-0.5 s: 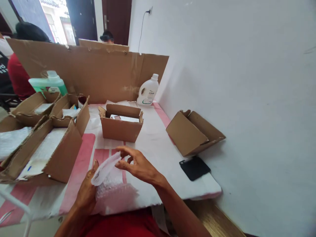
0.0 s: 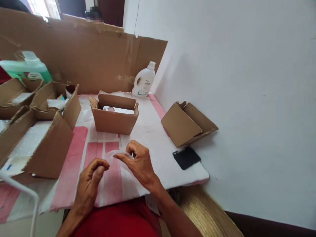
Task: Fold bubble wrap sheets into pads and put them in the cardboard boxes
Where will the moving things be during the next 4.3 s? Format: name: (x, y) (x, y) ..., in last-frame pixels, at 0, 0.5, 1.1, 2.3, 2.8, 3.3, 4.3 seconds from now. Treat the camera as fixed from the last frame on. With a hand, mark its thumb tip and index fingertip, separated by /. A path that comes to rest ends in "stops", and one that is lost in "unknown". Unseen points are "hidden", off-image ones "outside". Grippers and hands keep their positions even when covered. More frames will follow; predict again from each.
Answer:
bubble wrap sheet: (114, 168) (117, 175) (115, 176) (120, 172) (118, 180) (119, 179) (120, 167)
left hand: (100, 164)/(105, 166) (101, 161)/(100, 157) (102, 173)/(98, 172) (112, 180)/(106, 158) (89, 201)/(103, 184) (92, 191)/(101, 185) (103, 173)/(96, 179)
right hand: (115, 152)/(130, 159) (125, 154)/(130, 161) (113, 140)/(122, 144) (133, 166)/(138, 148) (144, 193)/(139, 175) (149, 183)/(143, 178) (146, 171)/(145, 174)

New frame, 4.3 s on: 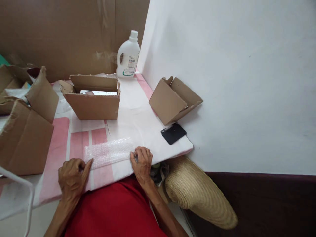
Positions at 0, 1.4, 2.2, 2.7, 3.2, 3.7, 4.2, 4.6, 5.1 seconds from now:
bubble wrap sheet: (110, 153) (107, 151) (108, 153) (110, 154) (121, 145) (120, 145) (119, 146) (127, 150) (126, 152)
left hand: (90, 161)/(83, 168) (105, 174)/(109, 160) (95, 174)/(99, 165) (95, 174)/(101, 172) (117, 152)/(121, 153) (112, 157)/(115, 156) (109, 160)/(118, 157) (121, 150)/(128, 144) (127, 168)/(130, 151)
right hand: (134, 152)/(133, 155) (125, 156)/(127, 146) (127, 151)/(128, 142) (107, 172)/(111, 165) (113, 167)/(112, 168) (117, 168)/(114, 161) (114, 171)/(115, 158) (129, 154)/(130, 150) (132, 154)/(133, 143)

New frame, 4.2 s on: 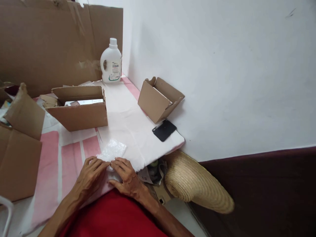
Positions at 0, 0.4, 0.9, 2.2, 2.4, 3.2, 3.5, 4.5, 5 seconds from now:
small open cardboard box: (79, 109) (79, 109) (79, 109) (79, 109) (79, 109) (79, 109) (93, 105) (60, 113) (44, 117)
bubble wrap sheet: (112, 153) (119, 156) (120, 157) (73, 101) (77, 105) (37, 103) stops
left hand: (103, 168)/(112, 164) (114, 156)/(119, 149) (123, 173)/(124, 156) (73, 125)/(70, 113) (71, 117)/(70, 105) (61, 104)/(52, 92) (72, 121)/(72, 114) unknown
right hand: (109, 179)/(109, 165) (123, 159)/(124, 155) (125, 158)/(126, 147) (81, 106)/(78, 107) (82, 105)/(83, 107) (120, 95)/(117, 92) (114, 112)/(115, 103) unknown

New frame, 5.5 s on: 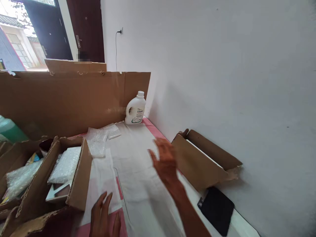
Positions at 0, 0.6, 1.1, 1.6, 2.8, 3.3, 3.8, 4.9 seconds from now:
longer open cardboard box: (205, 160) (192, 155) (152, 173) (141, 192) (123, 223) stops
bubble wrap sheet: (97, 147) (103, 149) (111, 220) outside hidden hidden hidden hidden
left hand: (114, 202)/(111, 184) (109, 156)/(106, 153) outside outside/(101, 236) unknown
right hand: (150, 149)/(151, 140) (189, 158)/(186, 162) (155, 180)/(154, 186) (147, 202)/(147, 207) unknown

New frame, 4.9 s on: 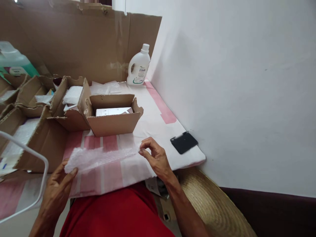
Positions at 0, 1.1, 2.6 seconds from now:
bubble wrap sheet: (99, 158) (104, 155) (115, 160)
left hand: (78, 169)/(75, 164) (85, 168)/(79, 169) (81, 179)/(84, 172)
right hand: (140, 150)/(140, 149) (137, 155)/(134, 157) (151, 160)/(145, 162)

